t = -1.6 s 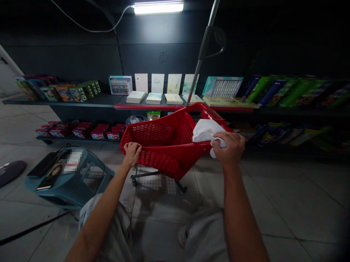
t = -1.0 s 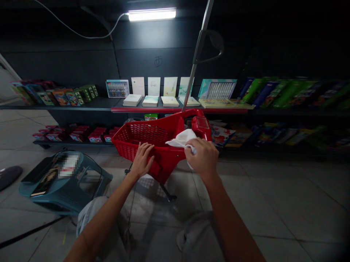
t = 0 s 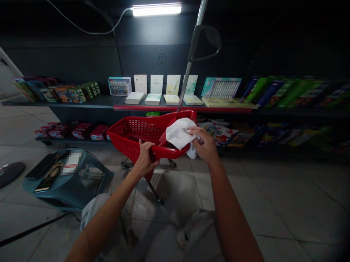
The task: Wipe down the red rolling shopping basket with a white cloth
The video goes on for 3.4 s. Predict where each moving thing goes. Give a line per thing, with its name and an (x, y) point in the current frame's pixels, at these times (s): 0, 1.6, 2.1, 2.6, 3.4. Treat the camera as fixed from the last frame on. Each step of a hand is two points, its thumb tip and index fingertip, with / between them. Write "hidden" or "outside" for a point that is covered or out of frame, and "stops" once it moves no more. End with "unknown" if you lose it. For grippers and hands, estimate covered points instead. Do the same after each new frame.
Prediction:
red rolling shopping basket: (154, 140) (150, 145) (155, 146) (160, 144) (157, 144)
white cloth: (182, 135) (188, 125) (186, 133) (197, 132) (157, 144)
left hand: (158, 159)/(155, 144) (141, 172)/(136, 157) unknown
right hand: (193, 137)/(188, 136) (199, 127)/(196, 123) (193, 136)/(190, 133) (203, 132)/(201, 129) (158, 148)/(153, 146)

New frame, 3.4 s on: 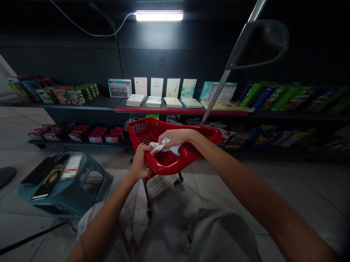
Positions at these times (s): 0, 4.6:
white cloth: (164, 147) (169, 155)
right hand: (166, 150)/(160, 148) (168, 161)/(167, 155)

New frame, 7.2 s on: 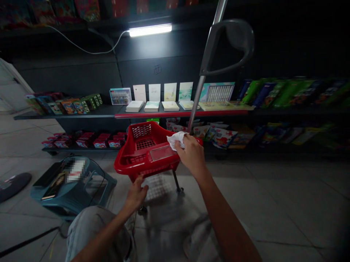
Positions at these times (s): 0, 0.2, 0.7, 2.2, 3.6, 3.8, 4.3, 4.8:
red rolling shopping basket: (151, 151) (150, 150) (148, 149) (154, 147) (156, 142) (156, 143) (159, 141) (159, 141)
white cloth: (176, 140) (174, 140) (182, 139) hidden (149, 85) (147, 124) (142, 103) (147, 139)
left hand: (147, 185)/(149, 178) (154, 204)/(162, 197) (156, 158)/(150, 147) (125, 143)/(132, 139) (132, 151)/(137, 156) (131, 150)/(136, 154) (130, 148)/(135, 153) (127, 146)/(132, 150)

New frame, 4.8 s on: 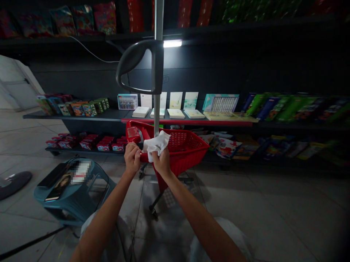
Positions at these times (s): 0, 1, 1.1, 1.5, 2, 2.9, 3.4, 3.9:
red rolling shopping basket: (168, 148) (164, 151) (163, 150) (161, 149) (161, 148) stops
white cloth: (156, 145) (173, 148) (172, 149) (170, 149) (182, 148) (173, 147) (187, 145) (166, 149)
left hand: (138, 151)/(142, 155) (122, 142)/(122, 136) (128, 147)/(124, 141) (142, 153)/(139, 149) (143, 152)/(139, 149) (145, 156)/(140, 149) stops
right hand: (154, 149)/(155, 142) (177, 154)/(176, 150) (177, 155)/(175, 151) (177, 155)/(175, 151) (186, 153)/(186, 150) (177, 153)/(176, 148) (189, 151)/(189, 145) (160, 149)/(163, 149)

